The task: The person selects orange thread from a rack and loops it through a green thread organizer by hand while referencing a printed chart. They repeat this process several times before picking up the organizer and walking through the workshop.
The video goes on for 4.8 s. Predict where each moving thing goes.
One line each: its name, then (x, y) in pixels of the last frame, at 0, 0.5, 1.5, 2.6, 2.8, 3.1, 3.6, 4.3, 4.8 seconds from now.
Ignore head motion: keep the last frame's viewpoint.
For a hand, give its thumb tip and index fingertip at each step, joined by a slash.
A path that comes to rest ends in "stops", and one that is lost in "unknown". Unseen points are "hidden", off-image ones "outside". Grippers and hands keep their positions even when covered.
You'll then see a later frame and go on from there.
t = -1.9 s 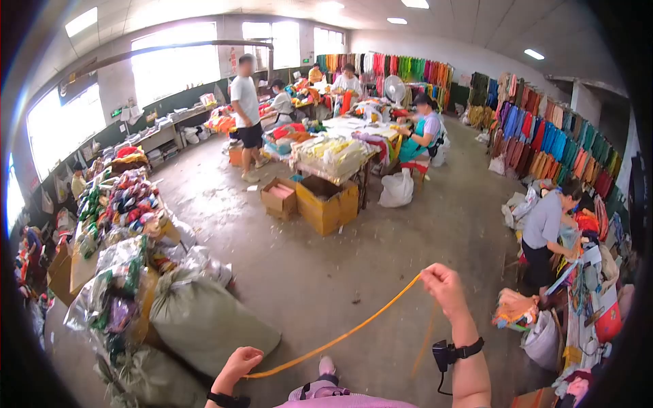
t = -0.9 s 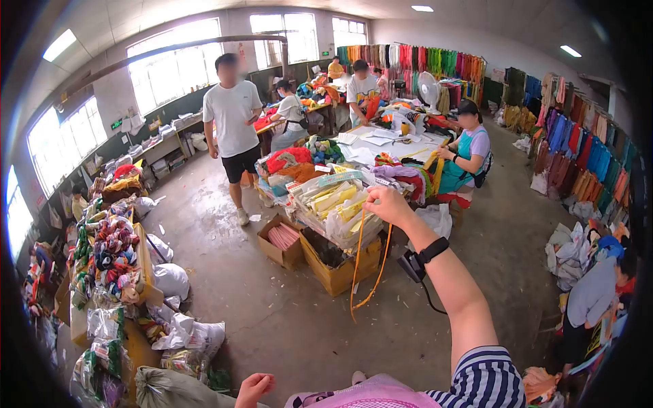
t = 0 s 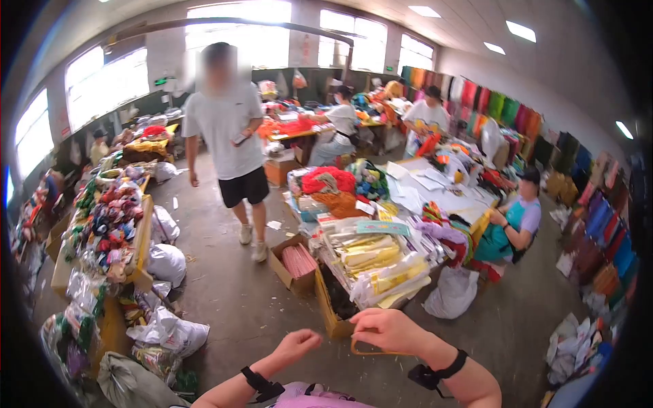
orange thread strand: (365, 353) (430, 258) (438, 350) outside outside outside hidden hidden hidden
left hand: (317, 340)/(320, 339) (332, 327)/(337, 325) (422, 349)/(425, 333) outside outside outside unknown
right hand: (358, 338)/(360, 332) (492, 184)/(496, 186) (437, 347)/(435, 343) (472, 213)/(478, 200) (478, 202)/(487, 187) (470, 215)/(472, 212) outside outside unknown

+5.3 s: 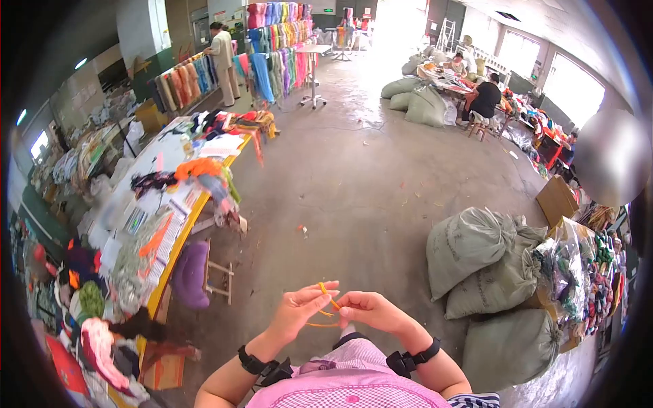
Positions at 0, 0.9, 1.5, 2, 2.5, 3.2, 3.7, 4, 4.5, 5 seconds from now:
orange thread strand: (330, 300) (318, 89) (304, 68) (278, 70) (251, 64) (211, 71) (215, 65) (225, 59) (239, 49) (241, 51)
left hand: (326, 297)/(337, 291) (314, 89)/(320, 89) (290, 68)/(292, 67) (224, 85)/(225, 85) (244, 66)/(246, 67) (203, 73)/(205, 72) (200, 73)/(200, 73) (209, 63)/(209, 63) (225, 50)/(226, 51) (244, 52)/(246, 52)
right hand: (343, 309)/(335, 309) (322, 90)/(320, 93) (313, 61)/(312, 63) (300, 55)/(301, 56) (241, 61)/(241, 63) (200, 67)/(201, 67) (209, 55)/(210, 56) (221, 50)/(222, 51) (245, 47)/(245, 47) (249, 49)/(248, 50)

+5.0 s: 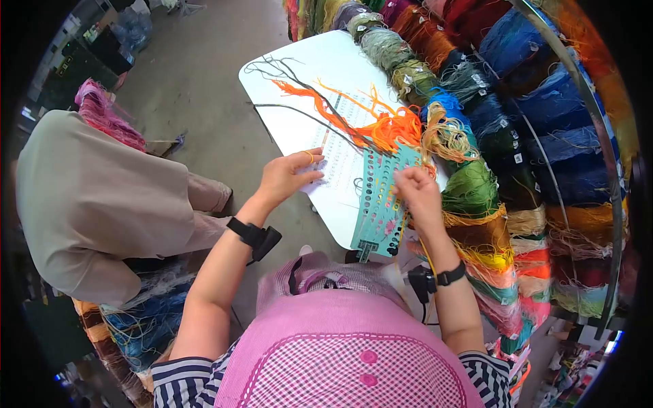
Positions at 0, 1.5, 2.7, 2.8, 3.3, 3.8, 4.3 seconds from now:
orange thread strand: (426, 255) (382, 187) (385, 153) (425, 174) (378, 155) (370, 157) (259, 130)
green thread organizer: (386, 199) (386, 199) (386, 199) (385, 186) (394, 188) stops
left hand: (317, 172)/(319, 160) (396, 200)/(401, 190) (336, 139)/(344, 142) (353, 146)/(358, 151) (365, 148)/(368, 149) (368, 158)/(369, 159) (177, 109)/(192, 114)
right hand: (398, 175)/(399, 182) (412, 169)/(410, 164) (393, 141)/(394, 138) (378, 145)/(379, 147) (368, 158)/(379, 149) (367, 162)/(382, 134) (358, 166)/(375, 144)

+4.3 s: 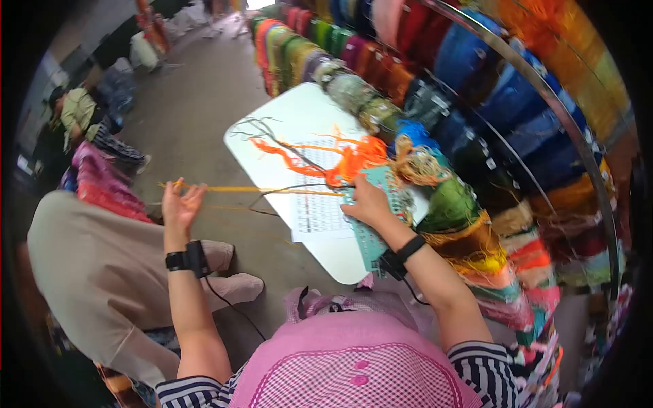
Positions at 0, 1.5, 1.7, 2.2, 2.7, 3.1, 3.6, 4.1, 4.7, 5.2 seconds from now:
orange thread strand: (250, 190) hidden hidden (349, 217) stops
orange thread strand: hidden (553, 228) (542, 259) (412, 348) (444, 244) (374, 197) (373, 193) (361, 195) (366, 194) (261, 179)
left hand: (176, 177)/(189, 181) (560, 221)/(554, 221) (512, 271)/(508, 270) (364, 148)/(364, 150) (334, 185)/(337, 187) (351, 191)/(356, 191) (362, 187)/(364, 191) (343, 191)/(343, 194) (365, 200)/(362, 201) (192, 157)/(192, 167)
right hand: (342, 209)/(353, 186) (555, 277)/(551, 268) (560, 257)/(554, 252) (413, 371)/(411, 377) (451, 233)/(450, 239) (370, 190)/(372, 191) (362, 197)/(370, 188) (361, 200)/(367, 192) (361, 202)/(375, 174) (361, 203)/(374, 181)

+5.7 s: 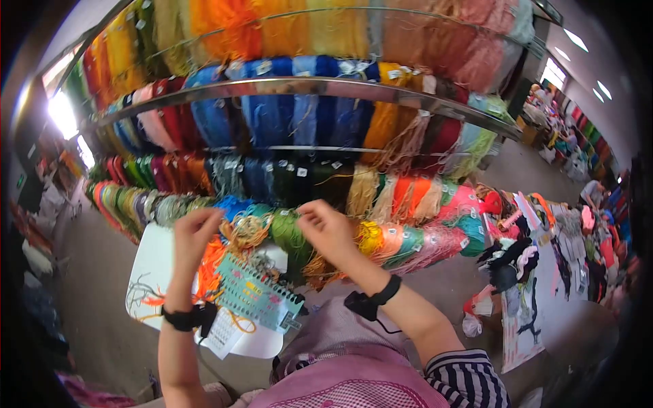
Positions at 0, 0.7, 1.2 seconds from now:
orange thread strand: hidden (378, 123) (396, 168)
left hand: (221, 218)/(222, 215) (378, 111)/(371, 115) (356, 234)/(350, 231)
right hand: (299, 227)/(301, 216) (395, 205)/(397, 200) (402, 197)/(396, 198)

